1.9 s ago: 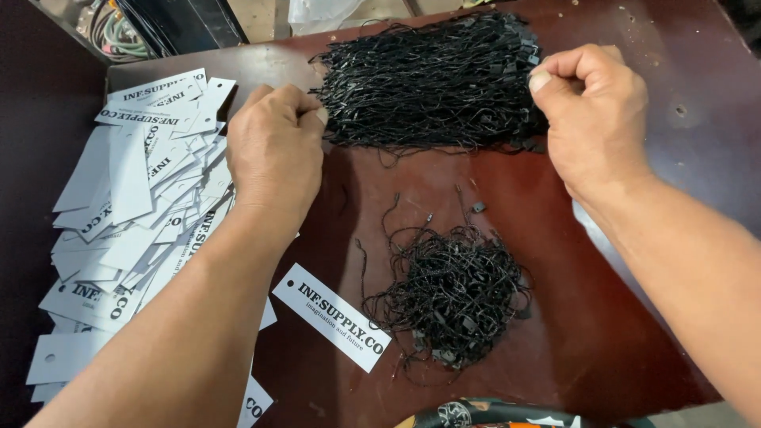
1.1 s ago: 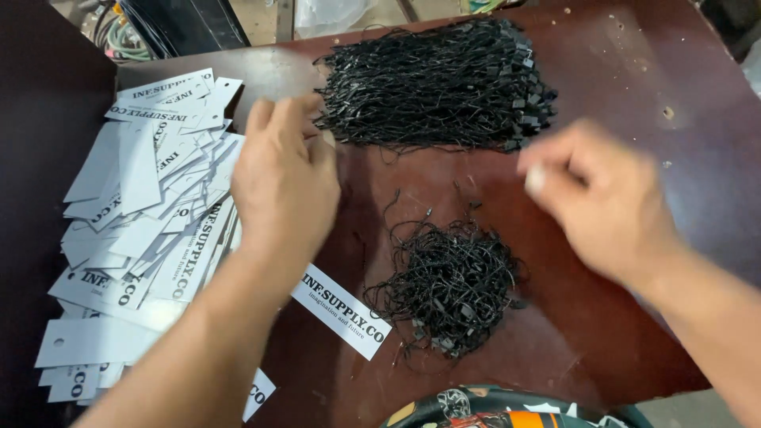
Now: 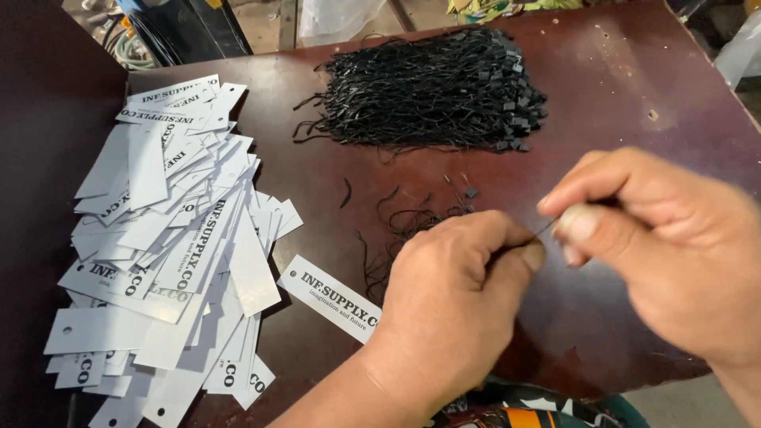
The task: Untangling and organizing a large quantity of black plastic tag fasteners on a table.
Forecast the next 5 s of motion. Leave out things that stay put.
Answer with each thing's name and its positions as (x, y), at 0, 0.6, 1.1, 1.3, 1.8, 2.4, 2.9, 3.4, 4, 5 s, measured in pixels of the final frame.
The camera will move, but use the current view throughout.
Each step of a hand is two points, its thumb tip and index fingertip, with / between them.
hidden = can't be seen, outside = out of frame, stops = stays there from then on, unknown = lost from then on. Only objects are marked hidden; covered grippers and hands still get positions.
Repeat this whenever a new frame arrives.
tangled clump of black tag fasteners: (428, 228) (452, 277) (474, 320) (481, 331) (454, 287) stops
black string tag fastener: (542, 231) (528, 215) (530, 236) (541, 215) (529, 197) (516, 214) (479, 208) (445, 199) (420, 70) (425, 99)
left hand: (540, 257)/(526, 262) (528, 247)/(560, 225) (533, 241)/(531, 248) (542, 241)/(553, 217) (523, 234)/(537, 217) (484, 261)/(487, 222) (446, 202)/(479, 196) (338, 196)/(366, 193) (306, 75)/(310, 85) (330, 108)/(336, 115)
right hand: (569, 218)/(553, 208) (551, 225)/(532, 219) (550, 209)/(543, 208) (551, 209)/(550, 210) (545, 209)/(540, 214) (545, 207)/(540, 204) (542, 207)/(537, 205) (555, 200)/(549, 196) (540, 59)/(544, 62) (518, 87)/(518, 84)

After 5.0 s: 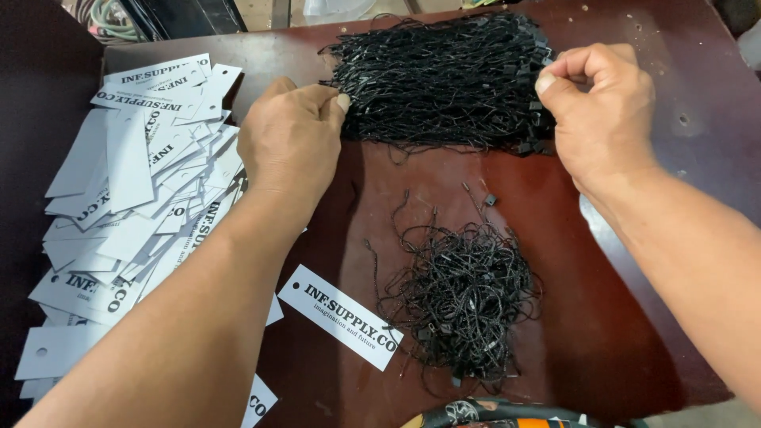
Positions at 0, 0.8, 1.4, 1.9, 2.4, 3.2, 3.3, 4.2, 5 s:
tangled clump of black tag fasteners: (464, 297) (489, 298) (492, 292) (491, 290) (491, 289) (503, 287) (502, 284) (471, 244) (486, 241)
black string tag fastener: hidden hidden hidden hidden (536, 305) (542, 293) (553, 285) (595, 247) (576, 259)
left hand: (336, 97)/(341, 105) (477, 272)/(475, 258) (472, 257)/(466, 258) (470, 255)/(468, 248) (469, 257)/(467, 250) (483, 257)/(474, 237) (491, 256)/(478, 231) (599, 288)/(596, 318) (581, 300)/(597, 315)
right hand: (546, 81)/(547, 78) (507, 314)/(508, 304) (569, 247)/(563, 244) (534, 306)/(527, 288) (554, 298)/(557, 302) (563, 285)/(558, 275) (578, 275)/(571, 266) (619, 206)/(638, 188) (581, 210)/(568, 215)

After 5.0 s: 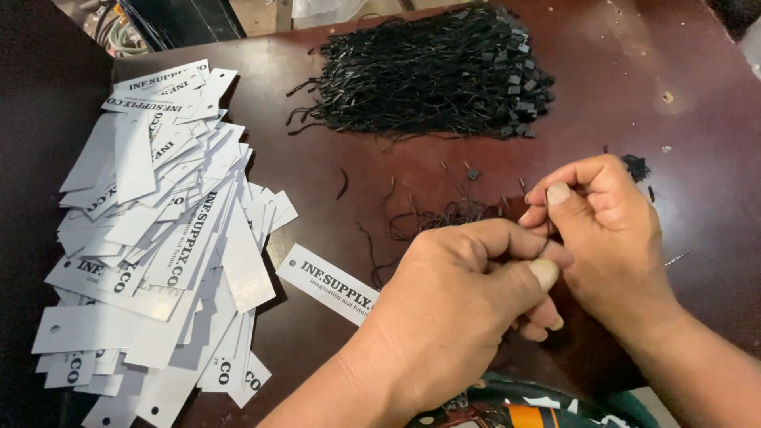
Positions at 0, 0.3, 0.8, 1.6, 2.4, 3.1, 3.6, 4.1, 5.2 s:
tangled clump of black tag fasteners: (458, 216) (452, 285) stops
black string tag fastener: (548, 232) (508, 191) (520, 205) (526, 209) (551, 231) (440, 203) (432, 168) (414, 71) (425, 91)
left hand: (543, 264)/(561, 278) (540, 235)/(527, 170) (565, 290)/(539, 197) (478, 274)/(490, 230) (548, 261)/(558, 273) (327, 210)/(331, 238) (303, 168)/(309, 187) (300, 86)/(291, 114) (319, 101)/(320, 115)
right hand: (557, 189)/(545, 194) (553, 188)/(547, 193) (554, 188)/(548, 190) (564, 177)/(558, 185) (570, 181)/(564, 185) (555, 189)/(554, 186) (561, 163)/(561, 158) (530, 59)/(528, 60) (535, 73)/(531, 73)

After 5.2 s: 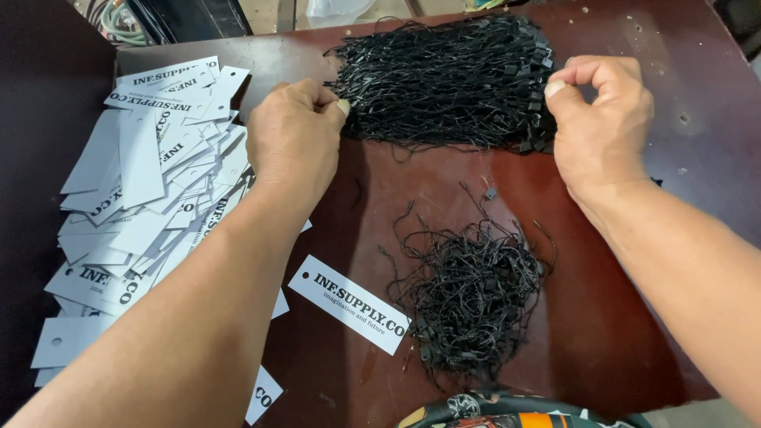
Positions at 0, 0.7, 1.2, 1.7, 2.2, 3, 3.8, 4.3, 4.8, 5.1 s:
tangled clump of black tag fasteners: (472, 300) (496, 300) (489, 300) (495, 297) (498, 296) (497, 301) (498, 299) (512, 304) (513, 312) (513, 318)
black string tag fastener: hidden hidden hidden hidden hidden (549, 256) (556, 256) (558, 252) (577, 217) (554, 231)
left hand: (336, 103)/(337, 118) (464, 257)/(470, 246) (465, 274)/(468, 264) (466, 274)/(470, 261) (464, 274)/(469, 260) (465, 275)/(468, 260) (465, 276)/(468, 261) (491, 265)/(483, 234) (564, 238)/(563, 240) (552, 245)/(559, 195)
right hand: (560, 85)/(556, 84) (528, 275)/(522, 268) (506, 280)/(508, 282) (541, 260)/(538, 260) (570, 261)/(559, 254) (578, 259)/(579, 250) (580, 256)/(571, 250) (587, 249)/(595, 238) (579, 212)/(569, 208) (559, 211)/(520, 203)

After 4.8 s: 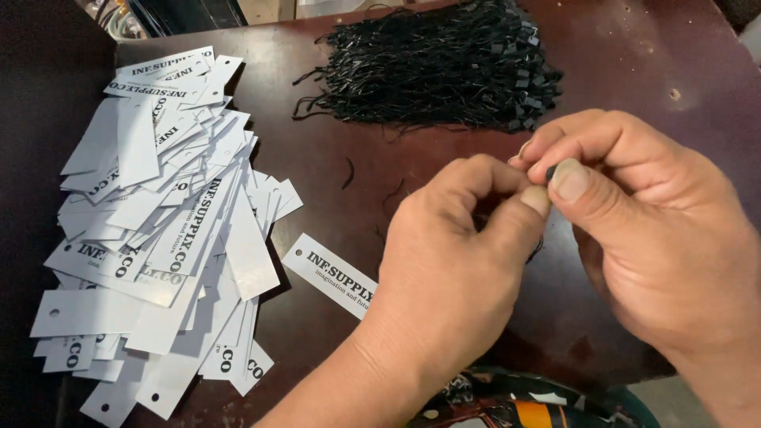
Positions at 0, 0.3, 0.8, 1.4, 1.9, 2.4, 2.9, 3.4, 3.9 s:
tangled clump of black tag fasteners: (492, 276) (491, 279) (488, 285) (491, 268) (493, 290) (457, 274) stops
black string tag fastener: (552, 176) (530, 192) (518, 188) (515, 172) (522, 211) (479, 168) (443, 158) (432, 156) (436, 52)
left hand: (538, 194)/(539, 200) (526, 201)/(530, 151) (524, 199)/(521, 176) (518, 172)/(519, 203) (520, 227)/(526, 203) (450, 185)/(473, 148) (345, 130)/(382, 153) (313, 150)/(317, 174) (316, 63)/(318, 90)
right hand: (554, 172)/(546, 170) (537, 174)/(500, 170) (521, 186)/(491, 203) (499, 210)/(526, 174) (517, 161)/(540, 145) (501, 185)/(507, 179) (538, 166)/(543, 167) (553, 152)/(553, 153) (550, 43)/(551, 45)

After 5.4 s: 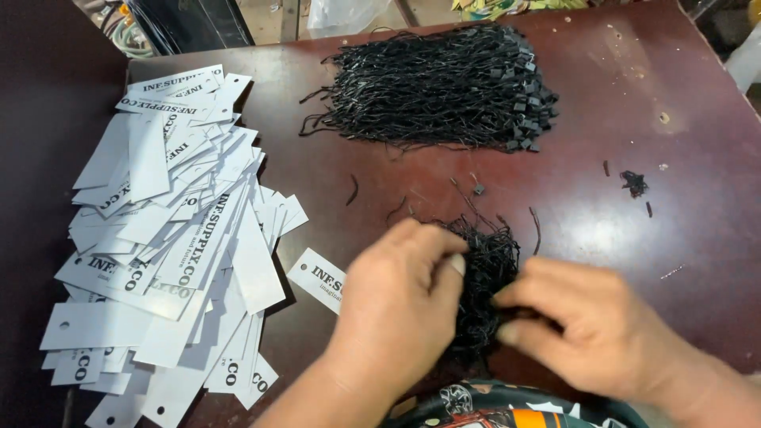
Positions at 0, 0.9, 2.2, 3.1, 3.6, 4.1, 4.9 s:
tangled clump of black tag fasteners: (482, 285) (483, 270) (478, 254) (480, 247) (494, 256) (485, 279) (474, 311)
black string tag fastener: hidden (523, 259) (511, 224) (534, 220) (525, 231) (520, 234) (548, 194)
left hand: (450, 256)/(460, 250) (454, 250)/(458, 241) (479, 254)/(486, 258) (497, 265)/(493, 293) (530, 264)/(519, 230) (519, 268)/(542, 237) (451, 255)/(479, 253)
right hand: (502, 315)/(499, 300) (544, 266)/(537, 254) (541, 213)/(541, 197) (570, 177)/(571, 180) (553, 193)/(558, 187) (534, 194)/(528, 197) (618, 144)/(622, 142)

